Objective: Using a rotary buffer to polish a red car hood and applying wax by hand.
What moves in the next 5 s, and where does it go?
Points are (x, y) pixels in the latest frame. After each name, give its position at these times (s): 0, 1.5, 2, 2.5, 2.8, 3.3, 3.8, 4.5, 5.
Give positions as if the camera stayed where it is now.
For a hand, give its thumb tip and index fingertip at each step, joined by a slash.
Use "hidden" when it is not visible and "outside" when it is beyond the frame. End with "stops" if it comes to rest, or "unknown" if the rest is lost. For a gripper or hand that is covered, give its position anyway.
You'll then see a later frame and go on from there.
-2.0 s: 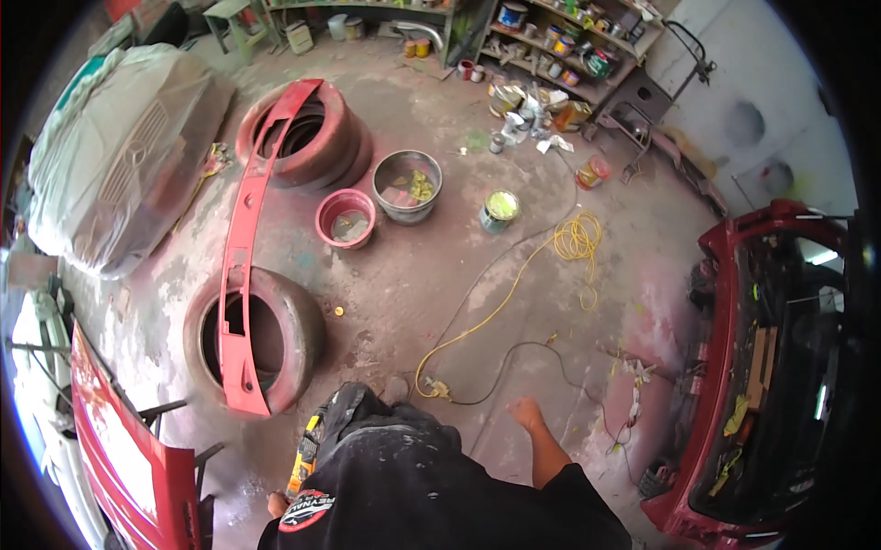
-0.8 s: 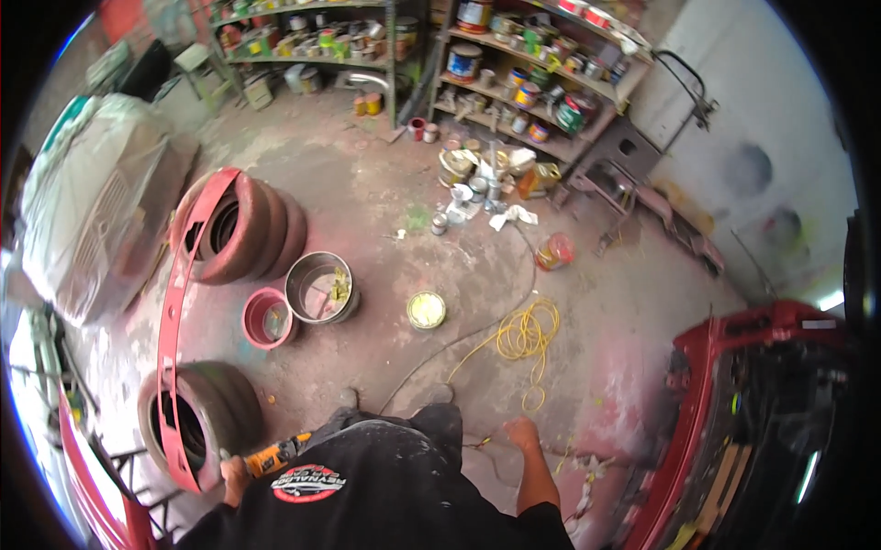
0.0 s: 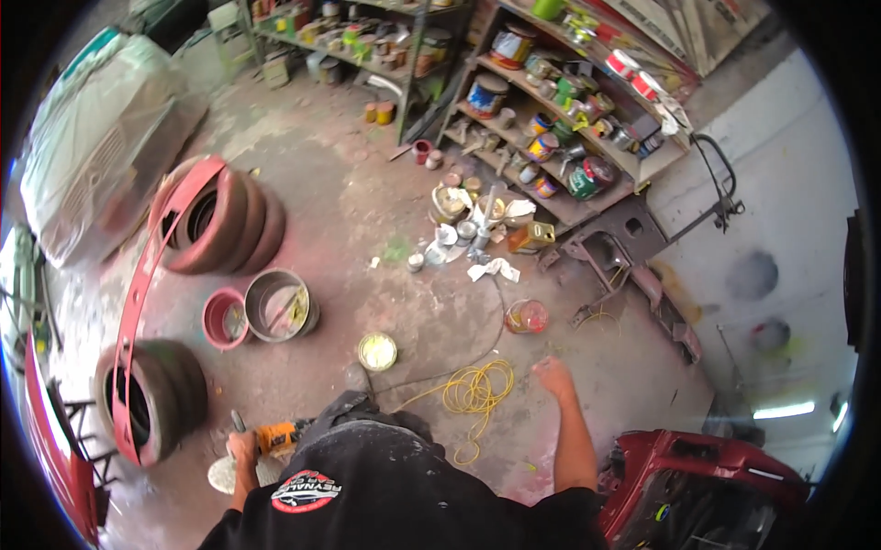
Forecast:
orange rotary buffer with white wool pad: (256, 446) (365, 401) (374, 421) (361, 448) (352, 470) (375, 483) (409, 480) (356, 495) (327, 520)
red tub of white polishing wax: hidden hidden hidden hidden hidden (298, 208) (213, 311) (163, 370) (147, 408)
left hand: (249, 434)/(245, 439) (385, 382)/(376, 386) (382, 401)/(374, 405) (364, 432)/(359, 435) (358, 448)/(354, 451) (369, 459)/(368, 463) (391, 460)/(397, 465) (340, 483)/(349, 488) (308, 505)/(319, 508)

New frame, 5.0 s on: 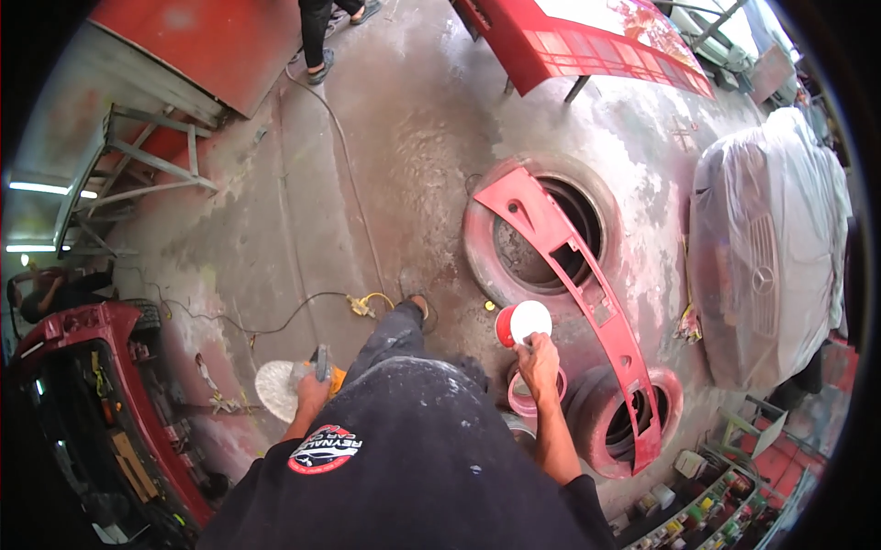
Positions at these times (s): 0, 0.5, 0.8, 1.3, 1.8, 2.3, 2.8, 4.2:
orange rotary buffer with white wool pad: (306, 382) (285, 281) (281, 222) (307, 100) (327, 61) (331, 62) (328, 70) (355, 72)
red tub of white polishing wax: (523, 324) (489, 154) (448, 55) outside outside outside (561, 138) (567, 114)
left hand: (328, 378)/(321, 378) (308, 285)/(301, 283) (307, 230)/(299, 221) (319, 96)/(328, 122) (345, 65)/(333, 87) (336, 79)/(349, 76) (333, 83)/(329, 84) (350, 92)/(345, 88)
right hand: (517, 348)/(527, 344) (496, 240)/(505, 235) (439, 178)/(444, 174) (377, 93)/(378, 92) (362, 71)/(365, 73) (430, 83)/(441, 82) (508, 223)/(517, 231) (506, 188)/(510, 189)

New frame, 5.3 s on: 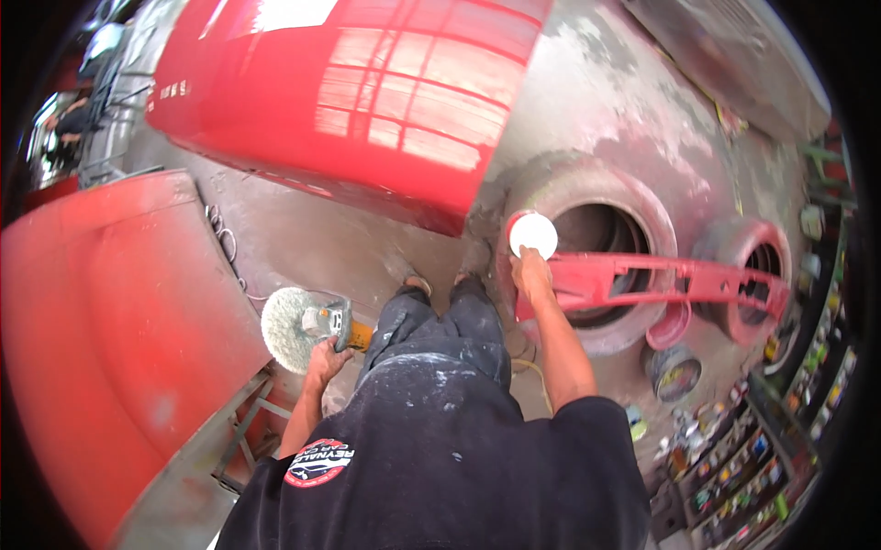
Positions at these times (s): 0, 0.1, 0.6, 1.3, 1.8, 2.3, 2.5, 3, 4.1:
orange rotary buffer with white wool pad: (321, 327) (323, 326) (328, 335) (336, 334) (344, 347) (337, 377) (330, 377) (322, 347) (329, 354)
left hand: (352, 351)/(338, 346) (354, 349)/(340, 343) (358, 347)/(347, 341) (369, 341)/(361, 336) (374, 346)/(367, 342) (362, 368)/(359, 370) (357, 371)/(353, 374) (351, 350)/(347, 350) (353, 355)/(351, 353)
right hand: (513, 258)/(523, 248) (518, 261)/(528, 251) (536, 268)/(544, 257) (640, 222)/(609, 209) (378, 18)/(373, 42) outside (293, 46)/(301, 43) (294, 18)/(309, 6) (271, 136)/(271, 95)

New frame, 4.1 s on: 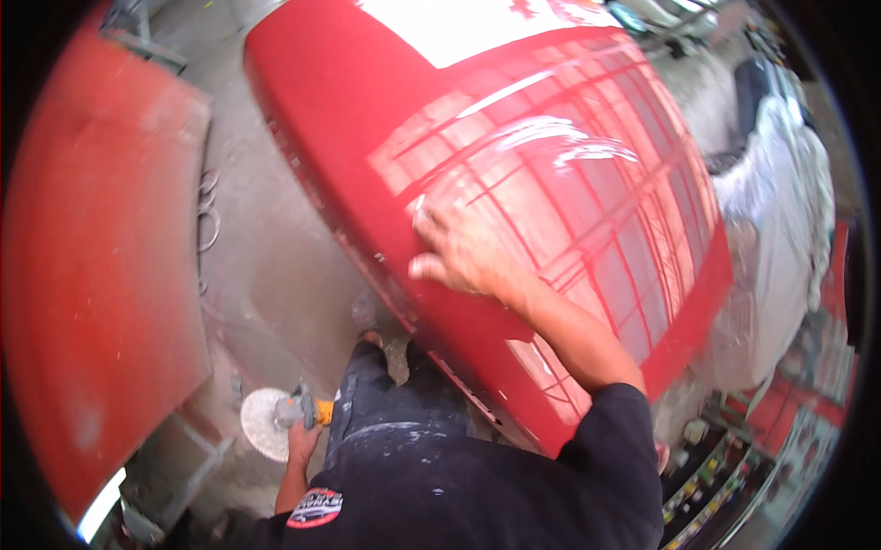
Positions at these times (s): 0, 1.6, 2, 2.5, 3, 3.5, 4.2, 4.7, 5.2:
orange rotary buffer with white wool pad: (289, 415) (253, 372) (285, 380) (278, 376) (287, 367) (303, 378) (277, 361) (263, 340) (276, 357)
left hand: (318, 428)/(311, 422) (275, 381)/(262, 372) (310, 396)/(297, 388) (310, 389)/(297, 380) (318, 385)/(306, 375) (334, 394)/(321, 386) (307, 382)/(294, 376) (289, 364)/(280, 354) (305, 381)/(294, 374)
right hand: (421, 248)/(439, 192) (518, 415)/(534, 414) (515, 398)/(520, 401) (513, 397)/(509, 405) (512, 398)/(511, 401) (580, 433)/(563, 422) (633, 186)/(634, 183) (613, 170)/(620, 171) (440, 269)/(464, 215)

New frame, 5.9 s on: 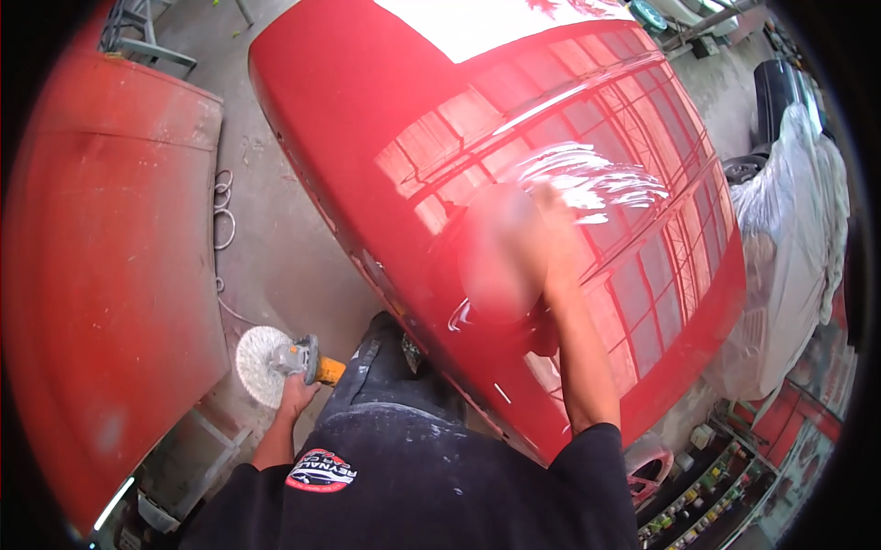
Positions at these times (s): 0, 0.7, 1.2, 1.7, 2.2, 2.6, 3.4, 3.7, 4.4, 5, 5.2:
orange rotary buffer with white wool pad: (290, 362) (287, 356) (284, 341) (273, 327) (246, 290) (226, 276) (242, 278) (237, 274) (260, 298) (263, 313) (260, 307)
left hand: (318, 388)/(307, 381) (313, 378)/(303, 370) (309, 366)/(299, 358) (293, 347)/(286, 337) (257, 312)/(250, 305) (226, 277)/(219, 270) (246, 280)/(237, 272) (241, 277)/(234, 270) (274, 307)/(267, 298) stops
right hand: (473, 241)/(504, 204) (537, 195)/(581, 175) (502, 190)/(549, 162) (472, 270)/(516, 231) (416, 329)/(459, 276) (382, 307)/(420, 276) (393, 296)/(417, 275) (410, 313)/(447, 297) (447, 283)/(493, 254) (447, 307)/(466, 272) (474, 269)/(513, 235)

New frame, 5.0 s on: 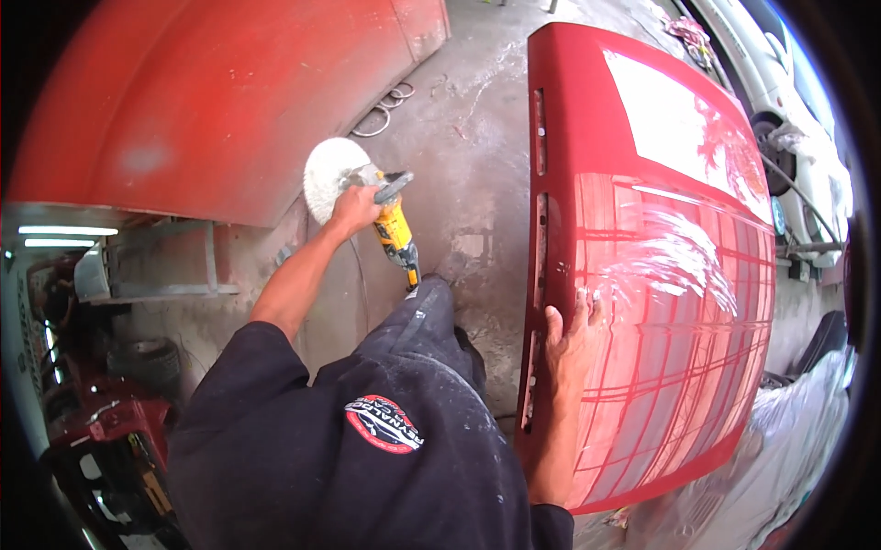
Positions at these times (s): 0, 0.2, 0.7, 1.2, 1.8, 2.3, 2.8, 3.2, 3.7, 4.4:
orange rotary buffer with white wool pad: (369, 197) (383, 185) (442, 158) (435, 174) (440, 172) (457, 156) (463, 138) (451, 138) (452, 142) (479, 156)
left hand: (377, 205)/(379, 196) (389, 197)/(393, 188) (427, 201)/(437, 188) (402, 209)/(412, 199) (422, 192)/(415, 182) (438, 172)/(430, 161) (441, 153)/(439, 143) (434, 157)/(431, 149) (434, 161)/(433, 153) (435, 168)/(433, 151)
right hand: (557, 308)/(590, 292) (593, 296)/(636, 293) (576, 288)/(621, 283) (555, 275)/(593, 269) (536, 257)/(581, 254) (579, 393)/(579, 441) (572, 364)/(574, 402) (565, 364)/(568, 408) (562, 357)/(567, 400) (525, 240)/(535, 257)

